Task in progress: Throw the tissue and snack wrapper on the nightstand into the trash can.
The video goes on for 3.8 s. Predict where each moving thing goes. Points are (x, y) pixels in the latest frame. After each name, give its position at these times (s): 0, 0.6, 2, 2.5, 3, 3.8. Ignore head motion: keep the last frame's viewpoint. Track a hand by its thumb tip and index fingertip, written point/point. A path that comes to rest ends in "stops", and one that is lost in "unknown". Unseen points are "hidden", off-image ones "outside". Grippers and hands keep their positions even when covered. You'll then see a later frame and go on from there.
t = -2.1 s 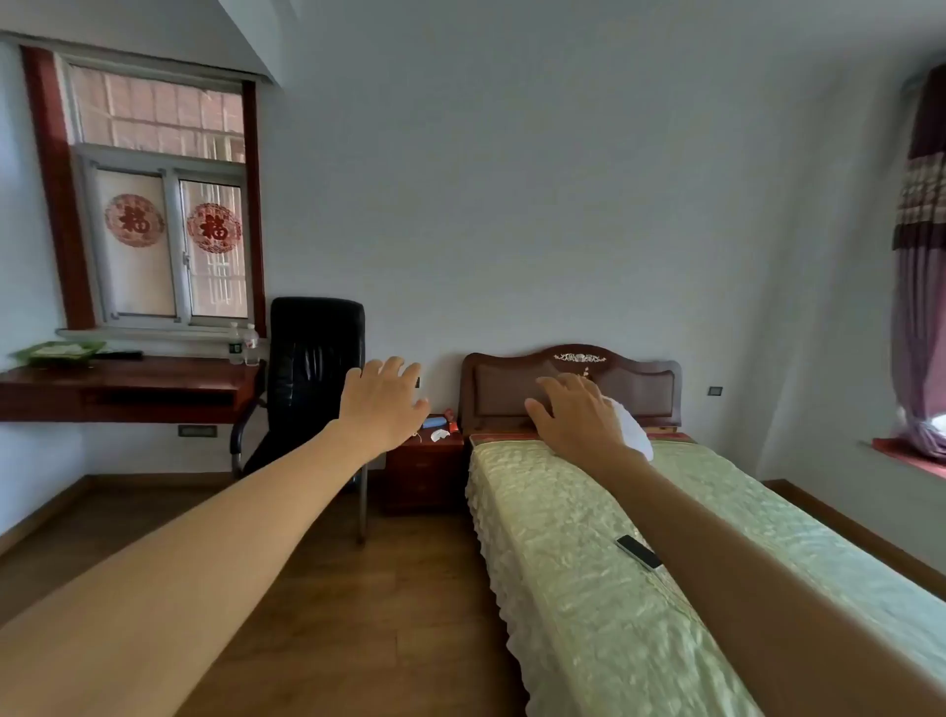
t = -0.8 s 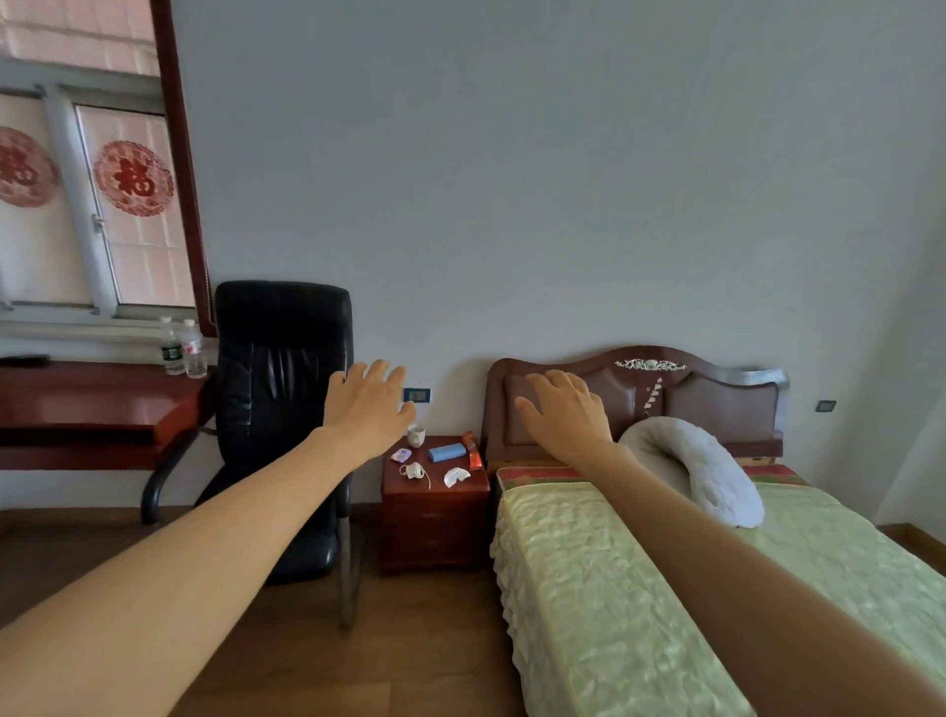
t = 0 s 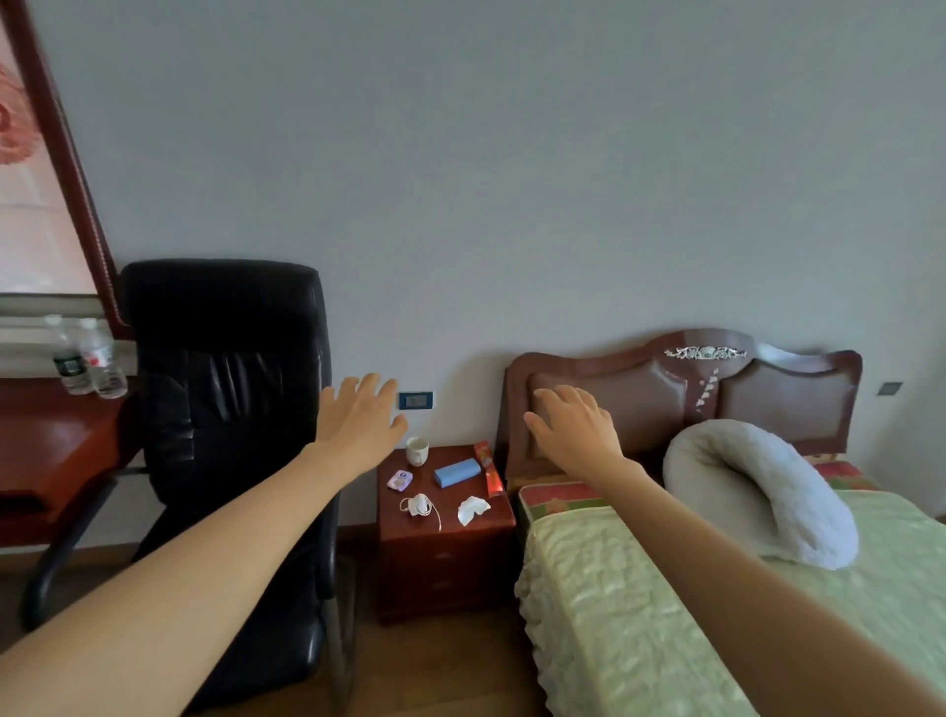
crumpled white tissue: (473, 510) (473, 510) (473, 510) (473, 510) (475, 500) (453, 472)
left hand: (402, 410)/(391, 375) (415, 360)/(407, 343) (456, 452)/(453, 444) (479, 519)/(476, 500) (472, 504)/(472, 495) (457, 472)/(451, 469)
right hand: (530, 411)/(538, 391) (492, 355)/(495, 347) (494, 442)/(500, 436) (498, 479)/(499, 473) (496, 484)/(498, 476) (491, 467)/(496, 465)

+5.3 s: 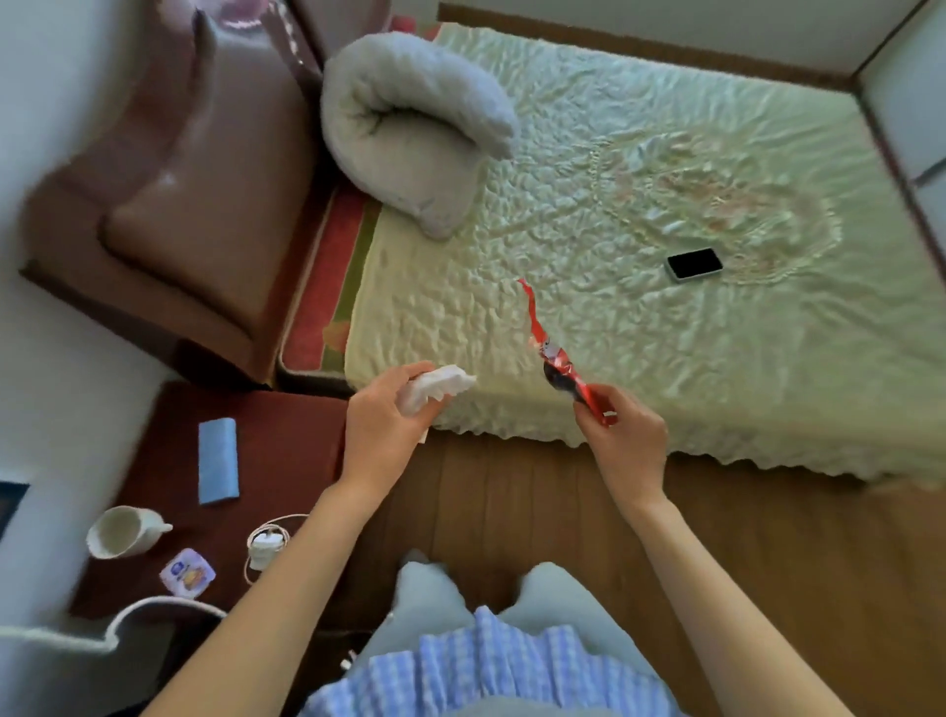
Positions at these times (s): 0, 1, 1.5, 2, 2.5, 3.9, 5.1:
crumpled white tissue: (435, 387) outside outside outside outside outside outside
red snack wrapper: (556, 362) outside outside outside outside outside outside
left hand: (448, 398)/(435, 369) outside outside outside outside outside outside
right hand: (579, 405)/(582, 394) outside outside outside outside outside outside

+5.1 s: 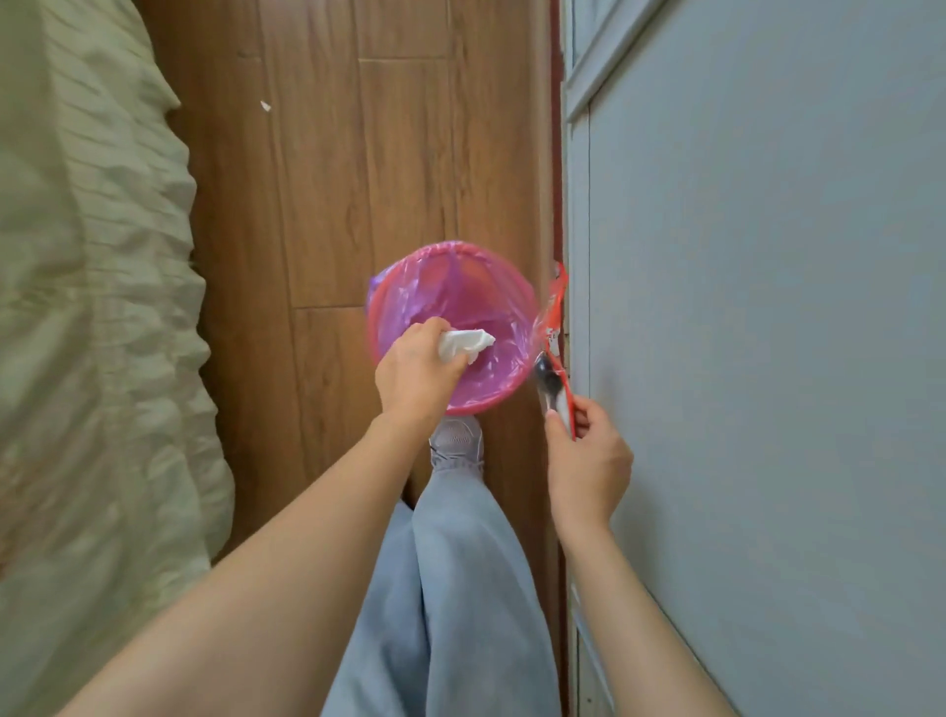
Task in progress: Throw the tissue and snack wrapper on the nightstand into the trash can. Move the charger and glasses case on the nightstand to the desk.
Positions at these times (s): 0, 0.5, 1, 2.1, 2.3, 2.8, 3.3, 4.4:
crumpled white tissue: (464, 343) (441, 339) (441, 339) hidden hidden hidden hidden hidden
red snack wrapper: (553, 352) (501, 347) (501, 348) (501, 348) (501, 348) (501, 348) hidden hidden
left hand: (464, 349)/(452, 332) (420, 365)/(407, 324) (337, 378)/(316, 340) unknown
right hand: (557, 411)/(562, 399) (523, 389)/(525, 381) (451, 338)/(473, 300) unknown

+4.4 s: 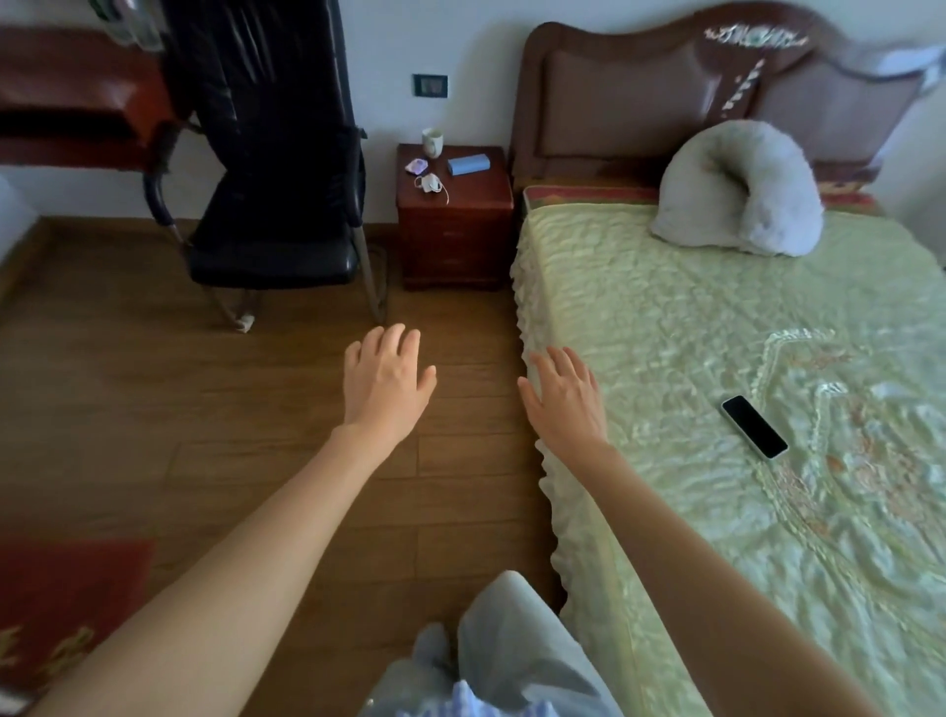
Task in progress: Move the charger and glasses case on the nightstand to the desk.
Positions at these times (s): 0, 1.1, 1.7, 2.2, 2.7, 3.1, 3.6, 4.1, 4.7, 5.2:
white charger with coiled cable: (430, 183) (430, 183) (430, 183) (430, 183) (430, 183) (430, 183) (430, 183) (430, 183) (433, 184) (417, 127)
blue glasses case: (469, 164) (469, 164) (469, 164) (469, 164) (469, 164) (469, 164) (469, 164) (464, 168) (467, 170) (445, 123)
left hand: (428, 366)/(408, 334) (448, 144)/(435, 128) (423, 103)/(412, 92) (426, 77)/(415, 69) (431, 115)/(423, 111) (436, 159)/(429, 156) (437, 182)/(428, 175) (437, 192)/(434, 177) (436, 194)/(431, 181) (426, 136)/(413, 124)
right hand: (524, 377)/(537, 352) (504, 135)/(509, 128) (473, 97)/(478, 94) (473, 81)/(474, 75) (470, 113)/(473, 108) (471, 145)/(475, 143) (466, 171)/(465, 155) (466, 172)/(459, 160) (468, 174)/(469, 162) (450, 127)/(448, 113)

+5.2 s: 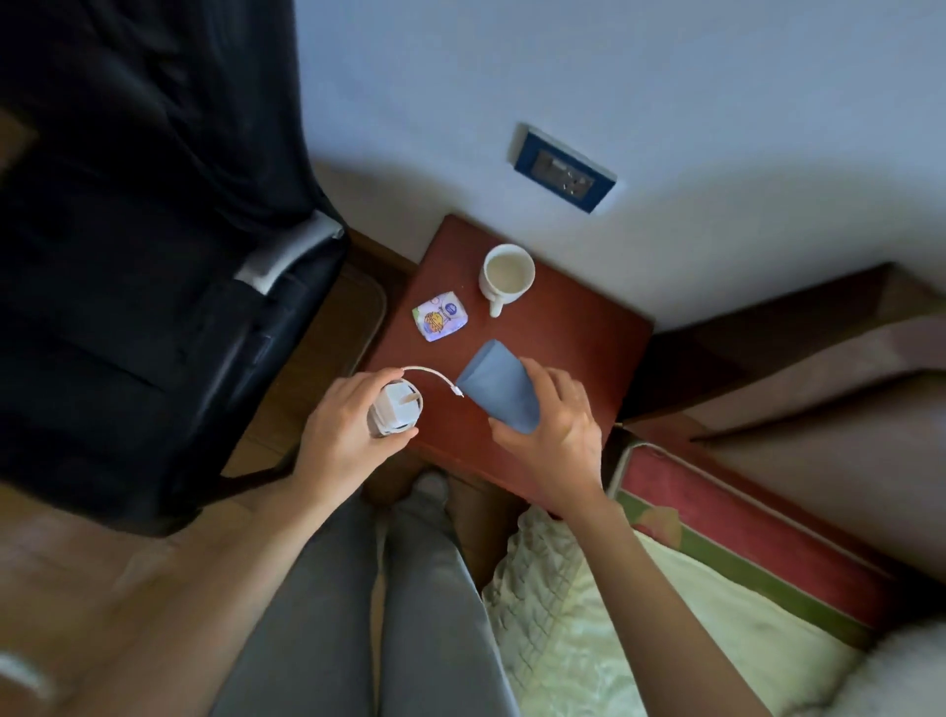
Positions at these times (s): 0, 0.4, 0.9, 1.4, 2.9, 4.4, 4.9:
white charger with coiled cable: (396, 407) (40, 519) outside hidden hidden outside outside
blue glasses case: (500, 387) (308, 418) outside outside hidden outside outside
left hand: (412, 432)/(399, 376) (115, 534)/(8, 468) outside unknown
right hand: (496, 424)/(522, 364) (307, 475)/(328, 379) outside outside unknown

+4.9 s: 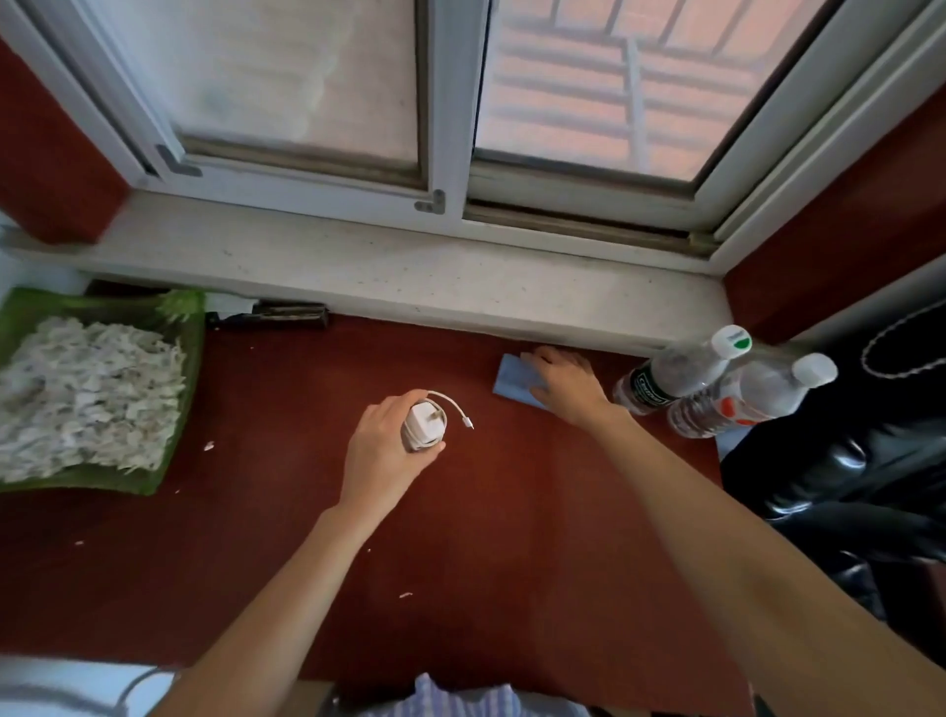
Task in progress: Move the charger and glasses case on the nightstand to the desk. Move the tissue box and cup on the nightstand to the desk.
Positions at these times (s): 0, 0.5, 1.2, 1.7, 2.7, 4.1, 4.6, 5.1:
white charger with coiled cable: (424, 423) (447, 412) (460, 381) (459, 366) (463, 360) hidden hidden hidden
blue glasses case: (529, 381) (538, 380) (551, 378) (551, 378) (551, 378) hidden hidden hidden
left hand: (442, 446)/(426, 398) (461, 435)/(448, 389) (469, 405)/(460, 359) (462, 392)/(462, 349) (445, 412)/(438, 362) outside outside outside
right hand: (533, 385)/(525, 353) (530, 402)/(525, 351) (554, 432)/(568, 396) (537, 473)/(558, 431) (537, 473)/(560, 431) outside outside outside

